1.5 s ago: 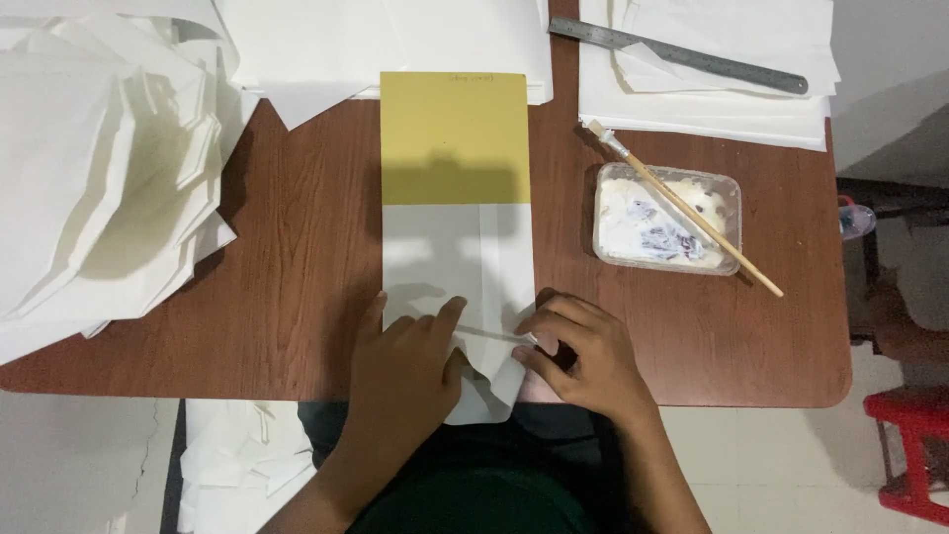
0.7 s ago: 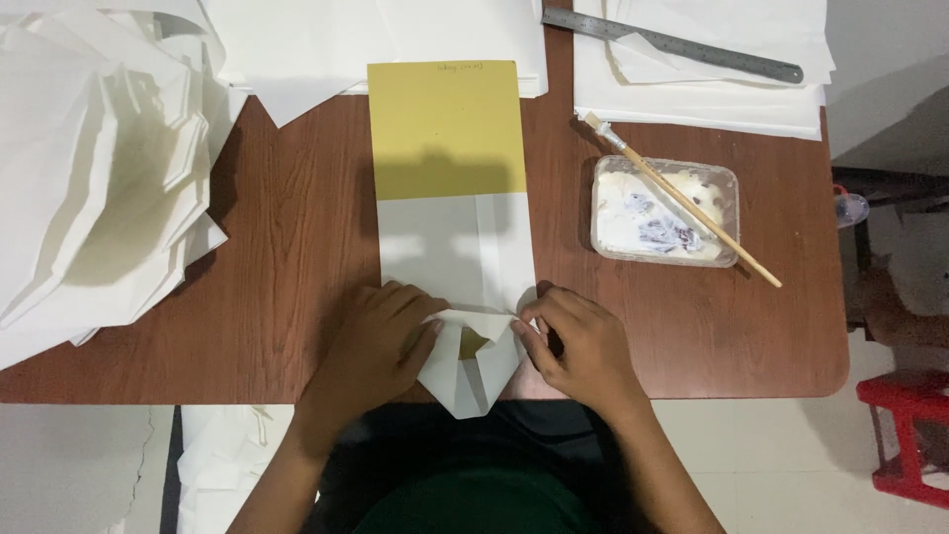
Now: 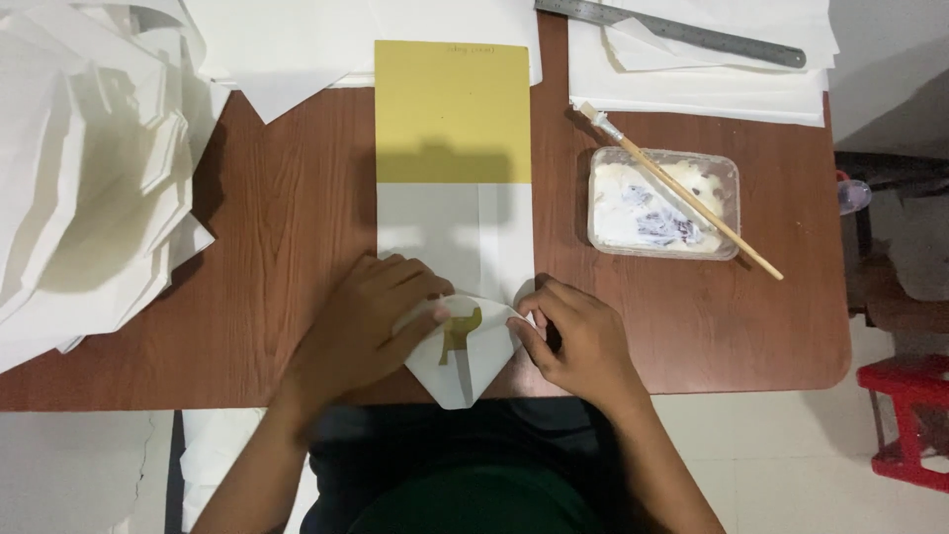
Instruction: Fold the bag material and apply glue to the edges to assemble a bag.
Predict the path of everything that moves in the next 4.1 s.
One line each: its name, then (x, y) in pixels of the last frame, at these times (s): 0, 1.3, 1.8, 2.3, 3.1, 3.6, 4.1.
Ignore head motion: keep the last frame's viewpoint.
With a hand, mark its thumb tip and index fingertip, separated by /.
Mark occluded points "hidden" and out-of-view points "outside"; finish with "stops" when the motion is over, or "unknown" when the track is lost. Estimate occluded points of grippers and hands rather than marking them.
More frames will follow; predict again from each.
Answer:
white paper bag with yellow card insert: (454, 218) (437, 207) (439, 201) stops
left hand: (452, 308)/(446, 302) (458, 263)/(450, 272) (457, 260)/(445, 266) (443, 261)/(444, 254) (452, 309)/(452, 251) (450, 286)/(439, 275) (449, 284)/(424, 266)
right hand: (514, 320)/(521, 321) (476, 266)/(489, 275) (477, 257)/(475, 259) (471, 258)/(475, 255) (478, 262)/(474, 253) (479, 254)/(462, 245) (484, 274)/(477, 258)

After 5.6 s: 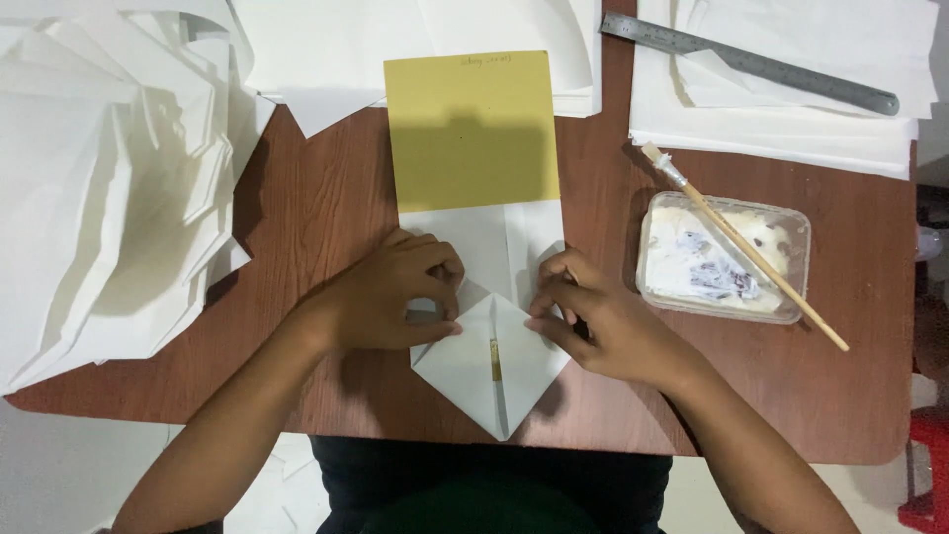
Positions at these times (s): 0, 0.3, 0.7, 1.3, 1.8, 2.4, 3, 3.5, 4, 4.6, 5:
white paper bag with yellow card insert: (480, 240) (480, 239) (480, 238) (479, 238) (480, 239) (476, 231) (477, 227) (478, 232) (479, 237) (482, 249) (484, 259)
left hand: (463, 325)/(440, 324) (451, 327)/(439, 324) (453, 325)/(450, 320) (463, 338)/(447, 332) (467, 327)/(451, 317) (466, 329)/(447, 335) (458, 327)/(456, 330) (457, 317)/(475, 295) (463, 317)/(502, 284) (455, 390)/(464, 367) (483, 451)/(483, 410)
right hand: (536, 324)/(540, 319) (543, 326)/(540, 321) (536, 319)/(533, 313) (514, 322)/(530, 318) (505, 349)/(501, 351) (523, 358)/(497, 357) (496, 359)/(506, 315) (518, 321)/(510, 300) (524, 317)/(513, 309) (527, 455)/(525, 401) (519, 455)/(533, 437)

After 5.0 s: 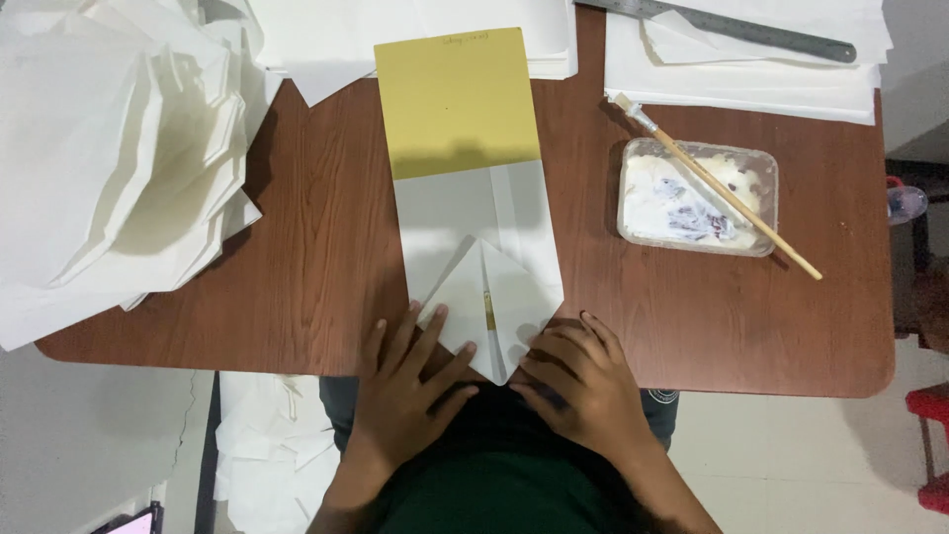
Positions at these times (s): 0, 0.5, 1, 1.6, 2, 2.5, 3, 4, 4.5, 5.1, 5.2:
white paper bag with yellow card insert: (472, 203) (475, 206) (477, 213) (479, 220) (477, 218) (476, 219) (476, 219) (475, 224) (479, 235) (489, 231) (488, 221)
left hand: (478, 386)/(476, 342) (470, 377)/(469, 355) (450, 365)/(453, 360) (468, 384)/(472, 386) (459, 370)/(448, 364) (450, 364)/(444, 356) (440, 357)/(470, 336) (451, 369)/(450, 326) (431, 333)/(400, 283) (399, 357)/(377, 300) (393, 355)/(378, 295)
right hand: (512, 388)/(523, 367) (503, 380)/(509, 373) (491, 376)/(497, 367) (508, 376)/(504, 372) (506, 370)/(507, 359) (499, 348)/(507, 338) (481, 338)/(507, 313) (488, 366)/(494, 331) (527, 343)/(553, 296) (545, 352)/(561, 329) (548, 344)/(564, 319)

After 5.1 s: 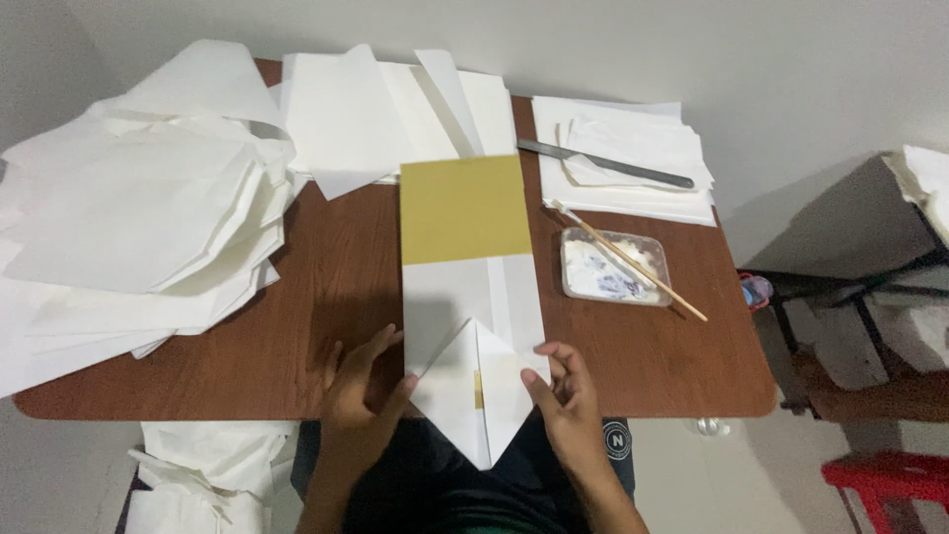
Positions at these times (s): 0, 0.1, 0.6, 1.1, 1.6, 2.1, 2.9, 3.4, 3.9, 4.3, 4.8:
white paper bag with yellow card insert: (470, 292) (470, 285) (447, 270) stops
wooden-handled glue brush: (629, 260) (629, 260) (629, 260) (616, 236) (729, 222) (682, 275) (670, 271) (665, 291) (672, 265) (674, 270) (676, 252)
clear plastic tub of white glue: (614, 267) (614, 267) (614, 267) (614, 267) (614, 267) (596, 269) stops
left hand: (411, 379)/(393, 332) (408, 375)/(393, 329) (422, 367)/(410, 325) (500, 285)/(504, 259) (590, 308)/(589, 219) (573, 313)/(560, 237) stops
right hand: (527, 372)/(537, 355) (530, 364)/(539, 346) (584, 285)/(573, 273) (614, 241)/(616, 231) (686, 234)/(680, 194) (632, 239)/(632, 236) (620, 249)/(615, 258) (621, 251)/(616, 261) (634, 238)/(624, 253) (633, 241)/(621, 261) (637, 231)/(627, 251)

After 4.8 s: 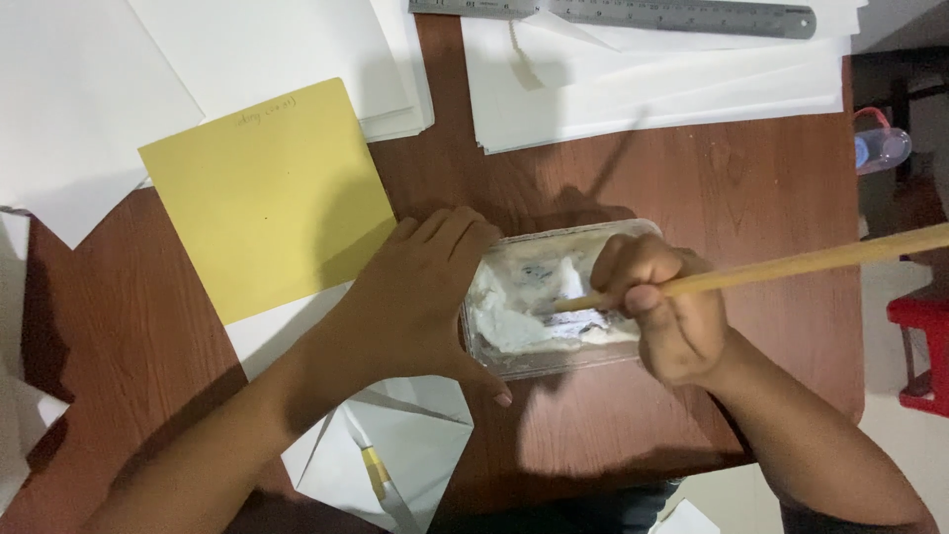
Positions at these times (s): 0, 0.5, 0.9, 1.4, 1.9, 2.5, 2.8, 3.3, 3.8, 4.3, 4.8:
wooden-handled glue brush: (727, 277) (736, 244) (759, 289) (773, 264) (737, 340) (800, 261) (869, 212) outside (519, 322) (445, 524) (457, 472)
clear plastic tub of white glue: (564, 298) (564, 298) (563, 297) (565, 296) (566, 295) (578, 270) (575, 260) stops
left hand: (508, 414)/(497, 250) (512, 414)/(500, 246) (510, 412)/(500, 246) (510, 411)/(497, 248) (509, 410)/(493, 247) (547, 393)/(494, 233) (555, 389)/(473, 192) (388, 354)/(347, 333) (349, 408)/(325, 390) (355, 394)/(325, 391) (356, 393)/(326, 385)
right hand: (636, 292)/(618, 307) (662, 279)/(642, 308) (681, 270)/(659, 283) (742, 251)/(709, 267) (682, 312)/(666, 312) (808, 248)/(771, 261) (840, 205)/(770, 205) outside (473, 344)/(478, 333) (385, 513)/(419, 476) (380, 475)/(365, 480)

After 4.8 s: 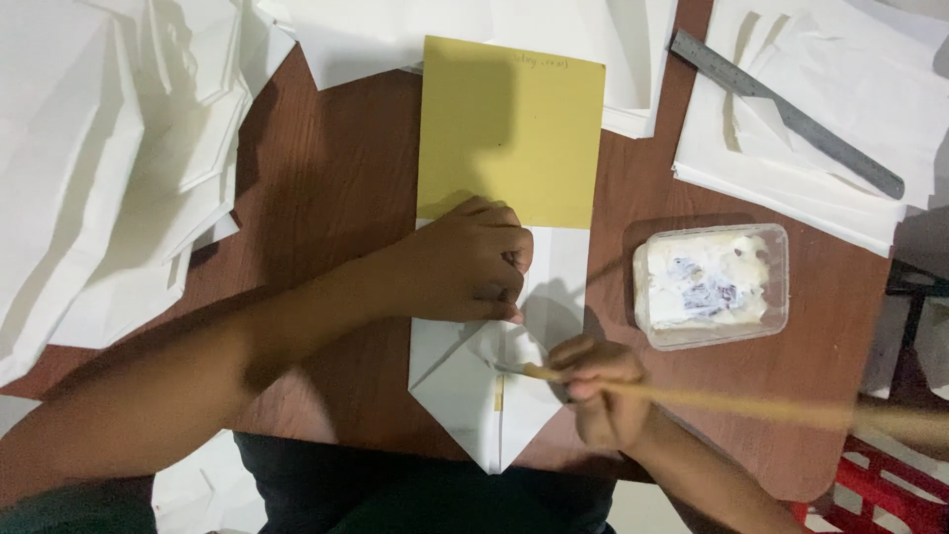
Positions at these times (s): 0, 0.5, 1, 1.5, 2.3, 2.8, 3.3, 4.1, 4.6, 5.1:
wooden-handled glue brush: (682, 398) (648, 429) (694, 358) (688, 407) (698, 406) (683, 421) (642, 442) (641, 436) (726, 358) (665, 430)
right hand: (578, 389)/(563, 389) (584, 392)/(583, 391) (580, 362)/(569, 358) (574, 361)/(565, 351) (570, 370)/(567, 363) (607, 381)/(601, 377) (586, 409)/(585, 399) (595, 409)/(590, 401) (617, 360)/(604, 356) (606, 400)/(587, 385)

